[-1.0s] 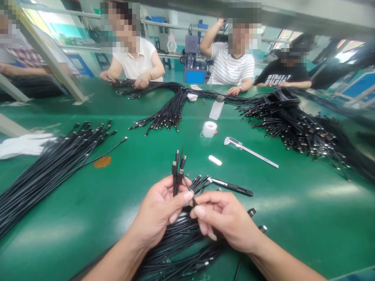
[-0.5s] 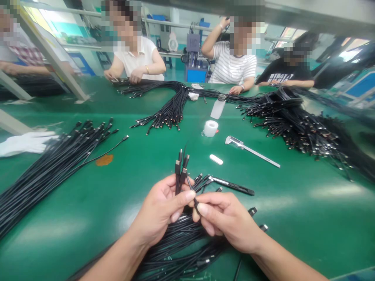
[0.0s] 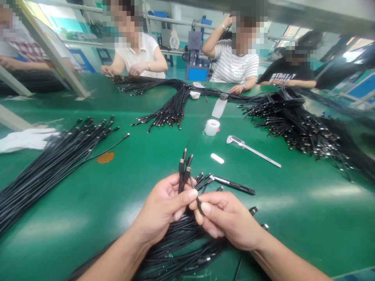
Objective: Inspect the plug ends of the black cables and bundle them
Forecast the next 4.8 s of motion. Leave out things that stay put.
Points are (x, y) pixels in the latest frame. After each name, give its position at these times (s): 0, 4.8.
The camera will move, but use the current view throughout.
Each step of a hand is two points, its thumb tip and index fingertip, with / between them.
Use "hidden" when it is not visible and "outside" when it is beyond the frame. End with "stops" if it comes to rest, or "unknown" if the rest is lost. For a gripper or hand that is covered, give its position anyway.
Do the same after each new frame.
left hand: (201, 191)/(195, 185) (171, 219)/(171, 202)
right hand: (200, 207)/(198, 224) (176, 191)/(178, 191)

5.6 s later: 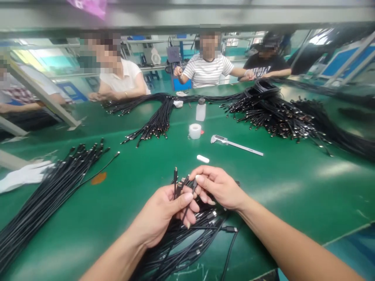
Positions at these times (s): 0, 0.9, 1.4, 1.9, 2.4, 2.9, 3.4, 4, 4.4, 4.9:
small bunch of black cables: (180, 195) (180, 193) (182, 191) (177, 188) (175, 186) (183, 191) (182, 187) (175, 187) stops
slim black utility knife: (237, 183) (237, 183) (237, 183) (219, 180) (217, 171) (211, 184) (205, 187) (198, 196) stops
left hand: (197, 193)/(196, 200) (194, 190)/(194, 198) (195, 192)/(192, 197) (188, 185)/(188, 190) (185, 184)/(184, 177) (192, 192)/(191, 190) (191, 189)/(192, 184) (183, 184)/(183, 186) stops
right hand: (196, 177)/(191, 180) (195, 175)/(197, 183) (193, 176)/(197, 182) (210, 178)/(210, 176) (207, 172)/(208, 173) (195, 182)/(197, 187) (192, 186)/(189, 186) (188, 197)/(186, 203) stops

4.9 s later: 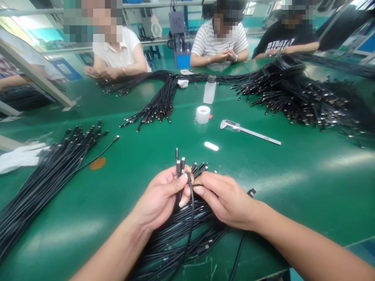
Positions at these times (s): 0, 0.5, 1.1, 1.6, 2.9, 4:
small bunch of black cables: (180, 177) (181, 177) (186, 176) (191, 178) (197, 187) hidden
large bundle of black cables: (179, 237) (179, 237) (179, 237) (179, 237) (179, 237) (187, 231)
slim black utility knife: (208, 188) (209, 189) (233, 177) (227, 172) (225, 170) (254, 150)
left hand: (190, 175)/(191, 177) (192, 175)/(192, 177) (197, 177)/(198, 171) (202, 183)/(198, 178) (210, 189)/(205, 192) (194, 183)/(195, 185)
right hand: (197, 191)/(193, 194) (198, 191)/(193, 195) (210, 160)/(214, 164) (208, 166)/(208, 168) (204, 173)/(199, 169) (235, 147)/(236, 145)

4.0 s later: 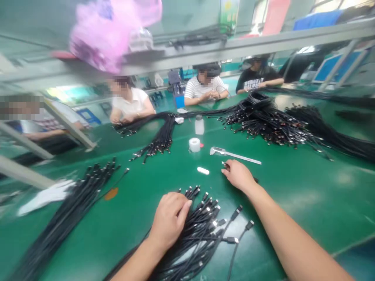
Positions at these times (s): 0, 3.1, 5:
large bundle of black cables: (182, 238) hidden (128, 232)
slim black utility knife: (239, 172) hidden (243, 181)

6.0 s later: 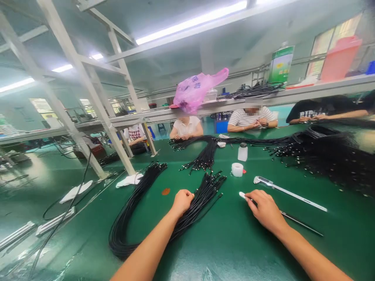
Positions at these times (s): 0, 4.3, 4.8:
large bundle of black cables: (186, 218) (192, 210) (192, 210)

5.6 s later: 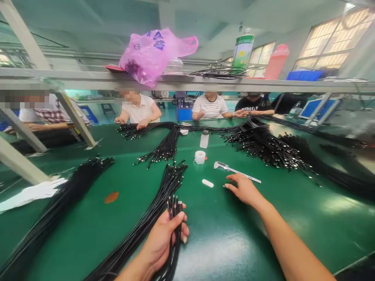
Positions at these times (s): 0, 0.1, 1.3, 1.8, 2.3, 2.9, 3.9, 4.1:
slim black utility knife: (241, 188) (236, 192) (217, 198) (213, 200) (212, 207) (211, 209) (214, 214) (215, 214)
handful of black cables: (175, 230) (174, 230) (179, 234) (183, 232) (186, 234) (181, 227) stops
left hand: (185, 211)/(183, 206) (186, 212)/(183, 208) (193, 217)/(184, 219) (196, 219)/(188, 224) (199, 225)/(193, 227) (193, 215)/(188, 217) (196, 219)/(191, 222) (196, 219)/(190, 222)
right hand: (227, 185)/(226, 180) (229, 189)/(228, 187) (199, 208)/(193, 205) (198, 211)/(194, 215) (195, 219)/(201, 226) (198, 217)/(188, 223) (200, 220)/(187, 225) (200, 220)/(187, 225)

